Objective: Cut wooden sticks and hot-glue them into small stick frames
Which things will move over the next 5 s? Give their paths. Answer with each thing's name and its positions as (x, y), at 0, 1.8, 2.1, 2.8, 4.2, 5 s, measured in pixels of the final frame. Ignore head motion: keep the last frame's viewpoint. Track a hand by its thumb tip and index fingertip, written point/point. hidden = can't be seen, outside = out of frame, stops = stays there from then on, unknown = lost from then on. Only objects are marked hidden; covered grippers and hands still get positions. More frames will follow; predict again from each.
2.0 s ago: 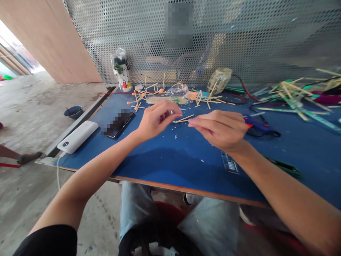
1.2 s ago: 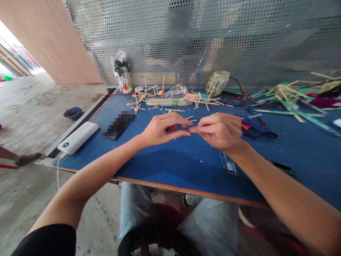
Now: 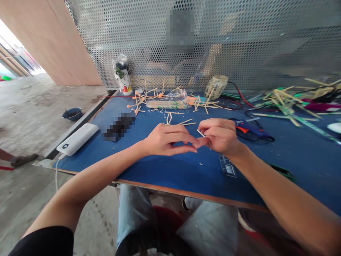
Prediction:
wooden stick frame: (177, 119) (178, 111) (178, 103) (186, 110) (185, 145) (186, 146)
blue hot glue gun: (249, 130) (239, 127) (242, 121) (251, 103) (218, 123) (215, 129)
left hand: (195, 153)/(195, 144) (169, 113)/(168, 114) (169, 109)/(171, 110) (170, 113)/(167, 116) (178, 136)/(181, 131) (178, 134)/(179, 135)
right hand: (195, 145)/(202, 136) (235, 128)/(247, 125) unknown

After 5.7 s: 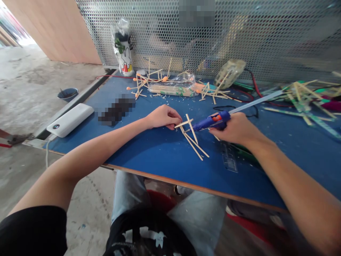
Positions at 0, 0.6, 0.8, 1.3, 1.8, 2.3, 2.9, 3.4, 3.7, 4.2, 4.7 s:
wooden stick frame: (190, 135) (191, 135) (191, 135) (191, 135) (191, 135) (190, 135) (198, 118) (197, 100) (196, 111) (199, 107) (199, 114)
blue hot glue gun: (215, 121) (213, 122) (213, 122) (215, 122) (215, 122) (231, 110) (236, 114) stops
left hand: (180, 122)/(182, 123) (180, 122)/(183, 123) (180, 122)/(182, 123) (180, 122)/(182, 123) (180, 122)/(183, 123) (181, 123)/(182, 123) (182, 112)/(180, 113) (178, 102)/(176, 103) (178, 106)/(174, 107) (181, 110)/(180, 109) (189, 119)/(188, 121)
right hand: (210, 129)/(218, 129) (211, 128)/(203, 120) (211, 128)/(203, 120) (212, 128)/(204, 120) (213, 127)/(206, 120) (228, 119)/(237, 119) (239, 107)/(238, 104) (248, 100)/(228, 103) (225, 106)/(222, 107) (223, 107)/(218, 106) (219, 110)/(217, 107)

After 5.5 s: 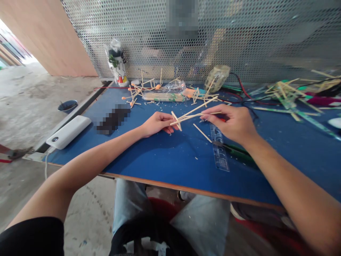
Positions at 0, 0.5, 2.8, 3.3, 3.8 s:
wooden stick frame: (189, 117) (189, 117) (166, 87) (163, 86) (170, 106)
green utility knife: (241, 154) (241, 154) (265, 79) (288, 74) (314, 68)
left hand: (180, 122)/(179, 125) (179, 122)/(179, 125) (160, 96)/(160, 103) (157, 95)/(157, 100) (163, 99)/(165, 102)
right hand: (204, 115)/(200, 114) (207, 116)/(204, 110) (263, 84)/(263, 79) unknown

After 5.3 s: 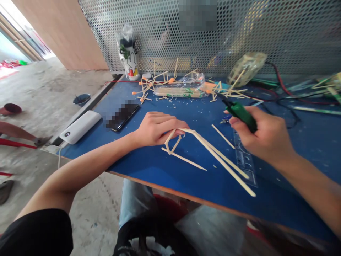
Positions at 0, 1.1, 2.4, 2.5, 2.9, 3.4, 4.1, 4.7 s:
wooden stick frame: (193, 146) (187, 112) (195, 129) (195, 129) (195, 129) (194, 126) (195, 123) (195, 126)
green utility knife: (242, 116) (222, 131) (216, 132) stops
left hand: (180, 132)/(187, 130) (183, 116)/(180, 123) (187, 130)/(183, 135) (187, 130)/(183, 136) (188, 130)/(184, 137) (187, 133)/(189, 138) (188, 135)/(185, 139) (187, 135)/(186, 138)
right hand: (231, 120)/(230, 117) (210, 136)/(214, 138) (211, 134)/(212, 137) (212, 134)/(211, 135) (212, 134)/(210, 134) (212, 133)/(210, 134) (209, 134)/(206, 135) (211, 134)/(207, 132)

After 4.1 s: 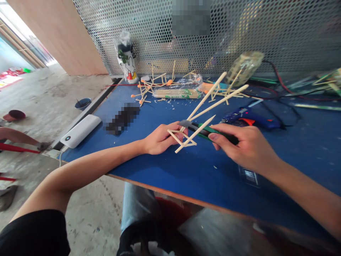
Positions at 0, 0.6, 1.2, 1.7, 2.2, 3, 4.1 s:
wooden stick frame: (193, 124) (193, 127) (197, 147) (197, 141) (196, 135) (195, 129) (180, 107)
green utility knife: (213, 133) (215, 132) (221, 139) (219, 138) (217, 136) (218, 135) (226, 129)
left hand: (186, 136)/(184, 140) (185, 137)/(185, 139) (183, 140)/(192, 139) (185, 139)/(186, 141) (184, 139)/(184, 144) (186, 139)/(185, 142) (177, 117)/(177, 123)
right hand: (208, 134)/(205, 136) (210, 135)/(206, 133) (213, 142)/(205, 136) (214, 138)/(204, 133) (211, 139)/(204, 136) (214, 137)/(207, 133) (222, 131)/(212, 122)

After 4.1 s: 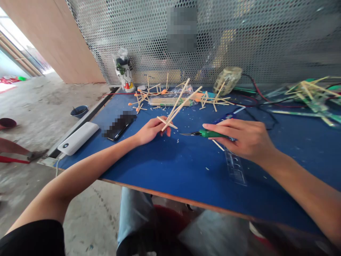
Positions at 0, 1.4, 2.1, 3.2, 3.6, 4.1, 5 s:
wooden stick frame: (173, 114) (176, 125) (176, 125) (176, 125) (176, 125) (175, 111) (204, 149)
green utility knife: (214, 134) (204, 133) (203, 135) (233, 117) (231, 118) (231, 119) (214, 144)
left hand: (171, 124)/(171, 128) (163, 119)/(167, 116) (177, 136)/(177, 133) (151, 114)/(156, 108) (159, 125)/(166, 115) (166, 117)/(167, 124) (185, 144)/(191, 143)
right hand: (211, 136)/(202, 127) (205, 134)/(197, 124) (204, 136)/(196, 124) (223, 118)/(224, 109) (222, 120)/(224, 112) (223, 120)/(222, 113) (199, 142)/(199, 134)

